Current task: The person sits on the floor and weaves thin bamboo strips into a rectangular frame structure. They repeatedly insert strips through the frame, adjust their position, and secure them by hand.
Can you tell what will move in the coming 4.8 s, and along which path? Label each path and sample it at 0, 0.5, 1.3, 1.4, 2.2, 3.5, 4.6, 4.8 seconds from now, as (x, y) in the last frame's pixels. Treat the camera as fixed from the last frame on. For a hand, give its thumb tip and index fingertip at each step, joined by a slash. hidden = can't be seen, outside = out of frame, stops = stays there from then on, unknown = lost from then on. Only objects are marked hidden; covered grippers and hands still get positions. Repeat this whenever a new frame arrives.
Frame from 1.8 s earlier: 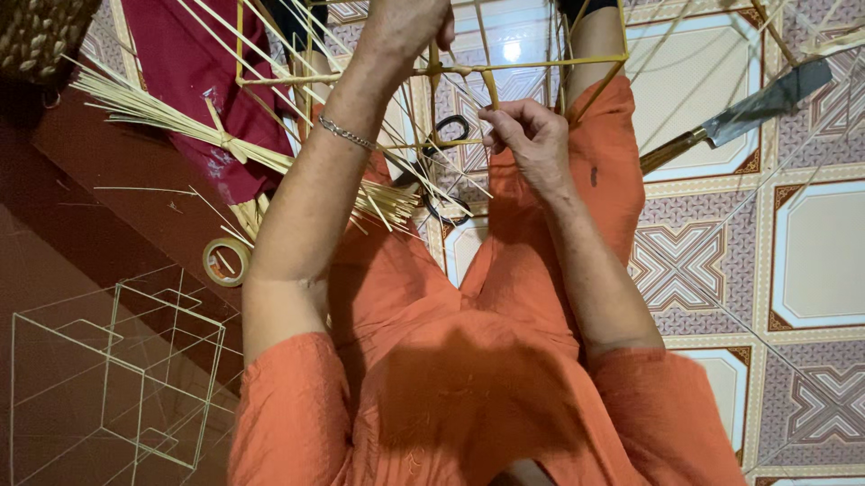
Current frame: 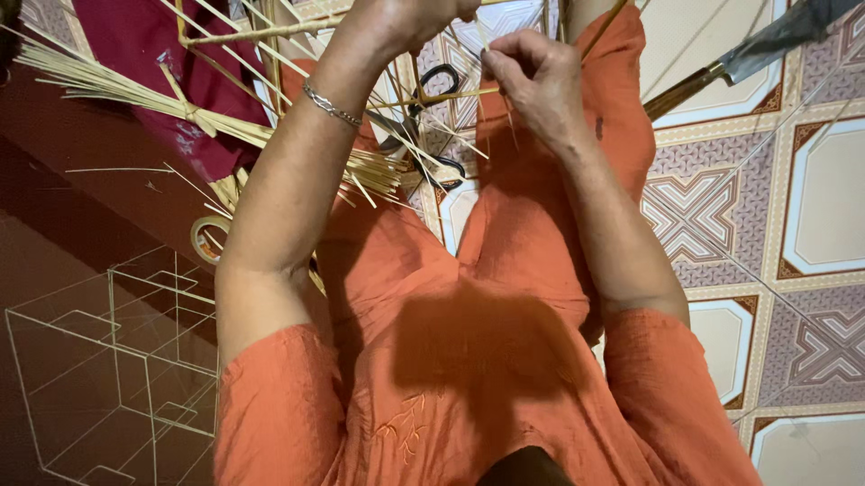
yellow rectangular basket frame: (385, 20) (404, 17) (414, 12) (413, 9) (410, 10) (416, 7) (407, 25) (413, 16)
flat tan wrapping strip: hidden (464, 37) (489, 24) (491, 20) outside outside (509, 30) (510, 21)
thin bamboo strip: (506, 108) (475, 54) (491, 73) (491, 70) (493, 91) (504, 92) (496, 104) (496, 104)
left hand: outside/(459, 13) outside/(466, 3) (462, 1)/outside (462, 6)/outside (478, 13)/outside (495, 9)/outside (289, 59)/(260, 8) (217, 131)/(207, 118)
right hand: (493, 55)/(491, 57) (490, 54)/(501, 49) (502, 33)/(496, 42) (508, 27)/(501, 36) outside outside (516, 44)/(522, 45) (525, 42)/(525, 45)

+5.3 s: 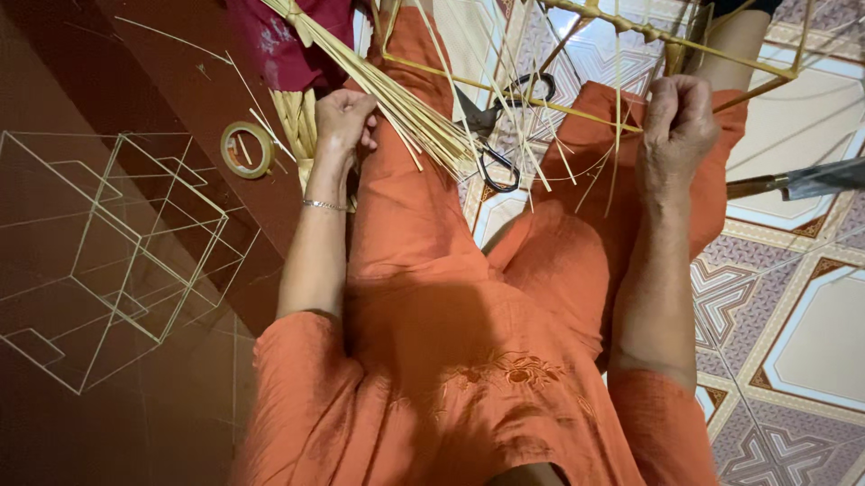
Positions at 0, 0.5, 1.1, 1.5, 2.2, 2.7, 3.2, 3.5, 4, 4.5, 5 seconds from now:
flat tan wrapping strip: (672, 61) (670, 59) (669, 59) (670, 57) (665, 62) (662, 67) (666, 71) (684, 75) (718, 15) (752, 3) (671, 68)
thin bamboo strip: (395, 128) (379, 125) (394, 142) (488, 214) (590, 101) outside (652, 35) (639, 63) (637, 90) (628, 93) outside
left hand: (374, 98)/(373, 106) (370, 104)/(371, 100) (390, 132)/(389, 128) (498, 230)/(491, 212) (737, 102)/(755, 104) (695, 2)/(699, 1) outside outside/(685, 2) (691, 29)/(684, 16) (676, 25)/(695, 22) (662, 31)/(668, 37)
right hand: (668, 82)/(662, 93) (667, 82)/(661, 92) (664, 80)/(660, 91) (665, 79)/(661, 90) (661, 83)/(660, 88) (656, 89)/(642, 94) (661, 103)/(662, 98) (696, 100)/(696, 98) (753, 6)/(766, 7) (720, 47)/(715, 53) (656, 83)/(671, 84)

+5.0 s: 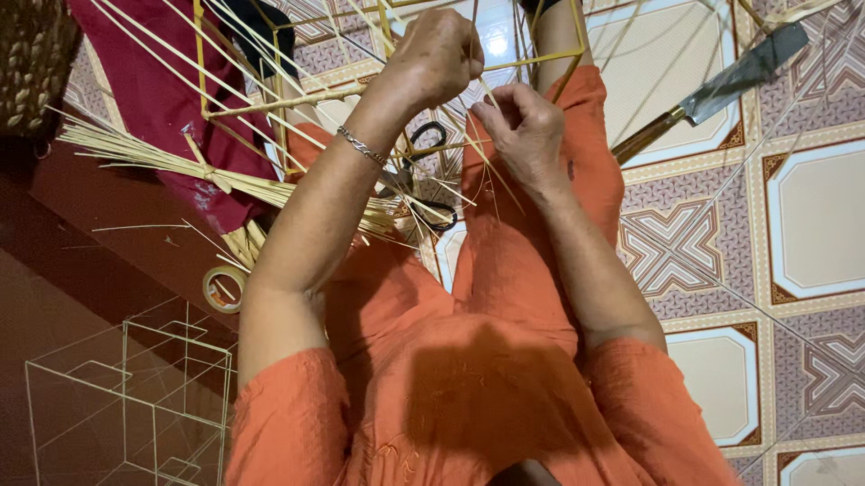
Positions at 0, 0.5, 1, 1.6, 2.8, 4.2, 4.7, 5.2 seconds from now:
yellow rectangular basket frame: (392, 85) (391, 82) (387, 79) (385, 81) (390, 80) (397, 87) (410, 77) (415, 72)
flat tan wrapping strip: (484, 88) (473, 86) (485, 80) (486, 52) (503, 49) (510, 81) (517, 70) (516, 70)
thin bamboo strip: (476, 20) (462, 29) (469, 116) (479, 133) (485, 135) (496, 135) stops
thin bamboo strip: hidden hidden hidden hidden hidden (324, 227) (305, 226) (318, 235)
left hand: (467, 63)/(475, 64) (473, 60)/(476, 39) (461, 76)/(483, 29) (466, 72)/(470, 38) (487, 74)/(492, 55) (287, 207)/(289, 220) (272, 204)/(283, 206) (296, 221)/(297, 219)
right hand: (479, 104)/(492, 98) (477, 99)/(480, 100) (497, 89)/(509, 85) (489, 30)/(520, 22) (502, 16)/outside (518, 87)/(515, 90) (525, 85)/(523, 85) (524, 84)/(523, 89)

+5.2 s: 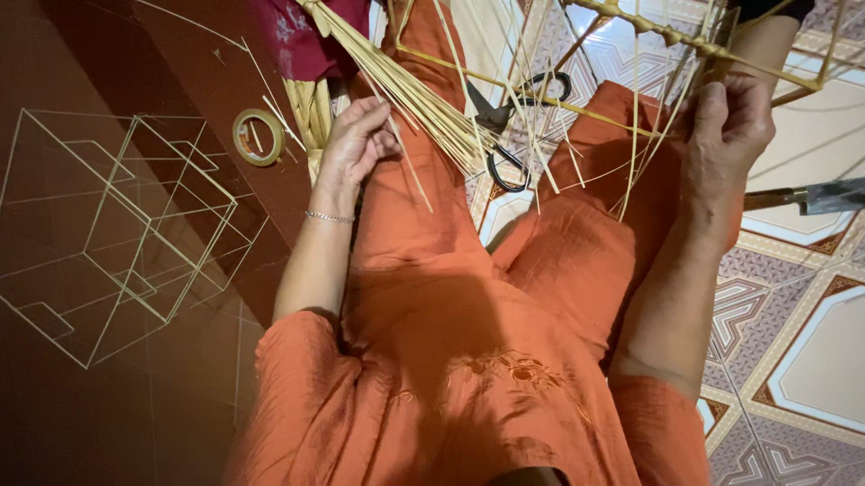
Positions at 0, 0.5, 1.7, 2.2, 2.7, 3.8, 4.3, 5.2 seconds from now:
yellow rectangular basket frame: (608, 11) (618, 11) (595, 8) (603, 7) (605, 8) outside outside (608, 7)
thin bamboo strip: (395, 132) (431, 161) outside (747, 14) hidden (676, 85) (684, 78) (725, 17)
left hand: (383, 105)/(383, 103) (428, 149)/(425, 139) (629, 51)/(652, 37) outside unknown
right hand: (715, 89)/(709, 94) (719, 88)/(707, 89) (709, 90)/(701, 94) (699, 96)/(689, 98) (706, 110)/(702, 104) (808, 75)/(833, 79) (699, 92)/(701, 83) (706, 92)/(700, 92)

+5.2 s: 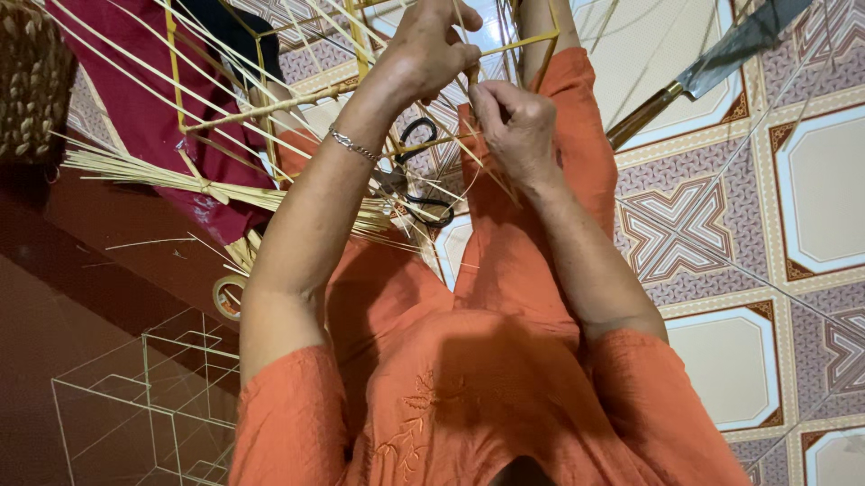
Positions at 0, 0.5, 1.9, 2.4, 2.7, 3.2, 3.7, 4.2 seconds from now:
yellow rectangular basket frame: (368, 82) (364, 79) (371, 87) (370, 88) (371, 85) (365, 91) (415, 71) (413, 60)
flat tan wrapping strip: (473, 78) (500, 63) (495, 56) (518, 47) (511, 55) (497, 63) (508, 55) (520, 46)
thin bamboo strip: (461, 30) (465, 29) (480, 105) (482, 122) (484, 129) stops
left hand: (469, 54)/(468, 21) (465, 63)/(485, 8) (489, 69)/(482, 31) (495, 54)/(501, 45) (495, 56)/(492, 61) (433, 40)/outside (225, 217)/(218, 209) (295, 212)/(304, 220)
right hand: (480, 89)/(478, 91) (500, 73)/(496, 50) (513, 40)/(514, 38) (539, 20)/(533, 24) (512, 64)/(509, 51) (502, 55)/(499, 72) (545, 42)/(551, 66) (536, 34)/(536, 55)

